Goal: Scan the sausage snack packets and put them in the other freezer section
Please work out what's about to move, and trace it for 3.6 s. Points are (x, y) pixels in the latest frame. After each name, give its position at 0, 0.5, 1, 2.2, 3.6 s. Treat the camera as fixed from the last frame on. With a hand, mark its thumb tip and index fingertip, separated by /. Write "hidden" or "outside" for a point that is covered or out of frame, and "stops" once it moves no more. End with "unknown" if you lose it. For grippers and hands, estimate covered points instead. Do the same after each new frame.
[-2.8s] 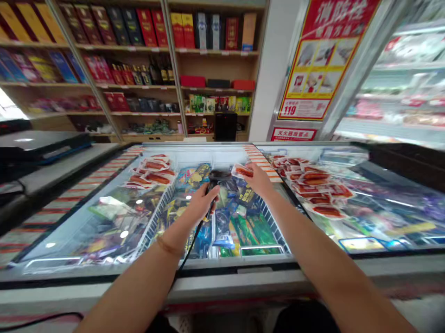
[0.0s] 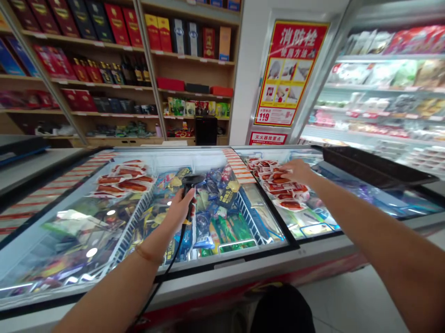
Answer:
black handheld barcode scanner: (191, 183) (184, 181) (187, 183) (194, 182) (6, 204)
red sausage snack packet: (282, 171) (234, 167) (216, 183) (219, 177) (142, 168)
left hand: (197, 188)/(191, 195) (193, 187)/(187, 192) (195, 189)/(189, 194) (199, 192)/(193, 197) (27, 207)/(25, 219)
right hand: (279, 172)/(281, 170) (237, 166)/(236, 167) (219, 186)/(218, 180) (220, 180)/(216, 174) (145, 173)/(143, 167)

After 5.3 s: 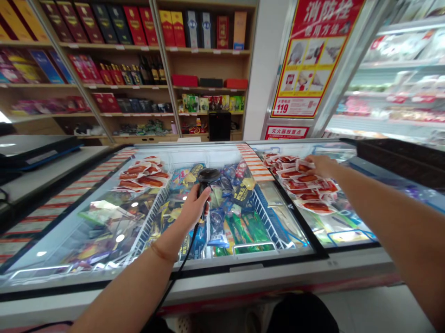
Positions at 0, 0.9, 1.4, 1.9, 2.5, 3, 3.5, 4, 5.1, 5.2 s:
black handheld barcode scanner: (207, 179) (199, 177) (206, 179) (204, 179) (42, 203) (44, 206) (195, 170) (200, 177) (208, 180) (209, 180)
red sausage snack packet: hidden (230, 169) (228, 171) (227, 170) (141, 194) (118, 204) stops
red sausage snack packet: hidden hidden hidden hidden hidden hidden hidden (286, 177) (230, 172) (230, 171)
left hand: (213, 187)/(208, 192) (207, 184)/(201, 189) (212, 188)/(206, 193) (211, 187)/(204, 192) (60, 203)/(61, 214) (61, 206)/(63, 218) (203, 175)/(198, 182) (207, 183)/(202, 189) (215, 188)/(209, 193) (215, 189)/(209, 193)

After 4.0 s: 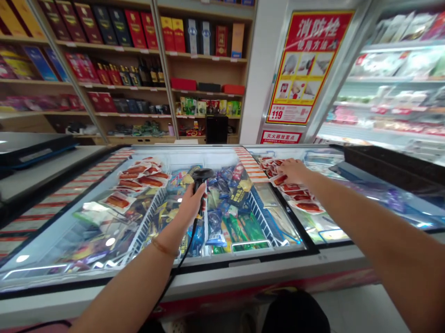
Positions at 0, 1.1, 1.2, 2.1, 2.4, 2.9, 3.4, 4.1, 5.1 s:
black handheld barcode scanner: (201, 178) (208, 180) (209, 180) (104, 176) (71, 185) (161, 170) (200, 179) stops
red sausage snack packet: (280, 179) (228, 173) (228, 173) (162, 159) (147, 164) hidden hidden hidden hidden
red sausage snack packet: hidden hidden hidden hidden hidden hidden (291, 172) (270, 171) (227, 173)
left hand: (207, 183)/(202, 189) (215, 188)/(209, 193) (215, 188)/(209, 193) (117, 179)/(115, 188) (85, 186)/(85, 197) (170, 174)/(166, 181) (207, 188)/(200, 192) (208, 189)/(202, 193) (208, 191)/(204, 193)
right hand: (284, 181)/(279, 175) (229, 177)/(231, 171) (229, 177)/(232, 171) (165, 161)/(167, 155) (153, 163)/(154, 158) (208, 169)/(205, 165) (296, 181)/(291, 176) (270, 177)/(270, 171) (229, 177)/(228, 171)

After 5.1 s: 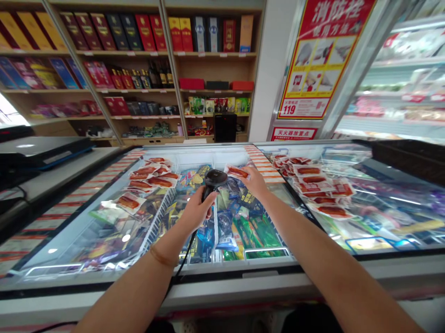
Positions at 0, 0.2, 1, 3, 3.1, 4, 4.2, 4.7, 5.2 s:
black handheld barcode scanner: (213, 180) (214, 180) (115, 173) (208, 177) (208, 176) (214, 181) (213, 181) (214, 182) (150, 176)
red sausage snack packet: (238, 172) (238, 171) (180, 161) hidden hidden hidden hidden hidden hidden
red sausage snack packet: (309, 171) (309, 171) hidden (309, 171) (308, 167) (236, 172) (236, 171) (236, 171) (213, 165)
left hand: (219, 192)/(214, 194) (219, 192)/(214, 194) (127, 174)/(127, 184) (214, 185)/(209, 191) (214, 185)/(208, 191) (220, 190)/(214, 194) (220, 190)/(214, 194) (220, 190)/(214, 195) (161, 181)/(158, 189)
right hand: (239, 177)/(238, 171) (239, 176)/(238, 170) (184, 164)/(182, 156) (307, 170)/(313, 164) (306, 168)/(310, 164) (238, 173)/(239, 169) (237, 174)/(238, 170) (238, 172)/(239, 170) (218, 165)/(220, 165)

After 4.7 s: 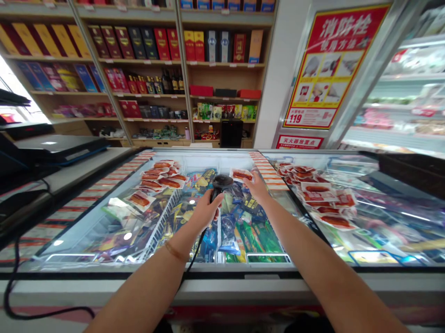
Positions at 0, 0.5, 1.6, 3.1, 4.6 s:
black handheld barcode scanner: (221, 185) (164, 176) (178, 183) (215, 184) (68, 203)
red sausage snack packet: (242, 176) (222, 168) (160, 167) stops
red sausage snack packet: hidden hidden hidden (238, 177) (150, 188)
left hand: (226, 193)/(220, 197) (174, 181)/(170, 188) (185, 186)/(182, 195) (222, 192)/(215, 198) (81, 203)/(80, 214)
right hand: (243, 177)/(244, 175) (225, 169)/(226, 169) (241, 171)/(239, 164) (240, 178)/(244, 178) (150, 190)/(158, 187)

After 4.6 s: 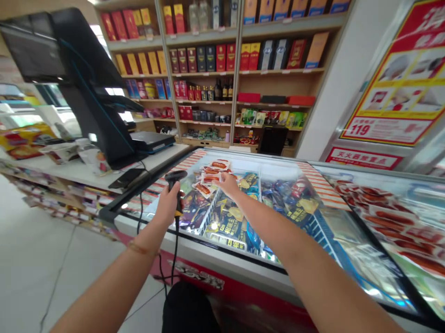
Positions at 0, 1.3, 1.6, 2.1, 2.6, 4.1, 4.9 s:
black handheld barcode scanner: (175, 179) (286, 190) (281, 185) (278, 186) (285, 189) (223, 173) (204, 178)
red sausage snack packet: hidden (428, 231) (391, 203) (299, 198) (307, 195) (274, 184) (245, 184)
left hand: (182, 181)/(178, 189) (295, 196)/(283, 200) (290, 191)/(279, 196) (288, 190)/(277, 196) (293, 196)/(281, 200) (231, 176)/(225, 182) (213, 181)/(207, 187)
right hand: (212, 181)/(218, 180) (444, 239)/(426, 232) (387, 197)/(384, 199) (300, 187)/(297, 188) (301, 199)/(303, 191) (271, 186)/(276, 183) (239, 181)/(241, 176)

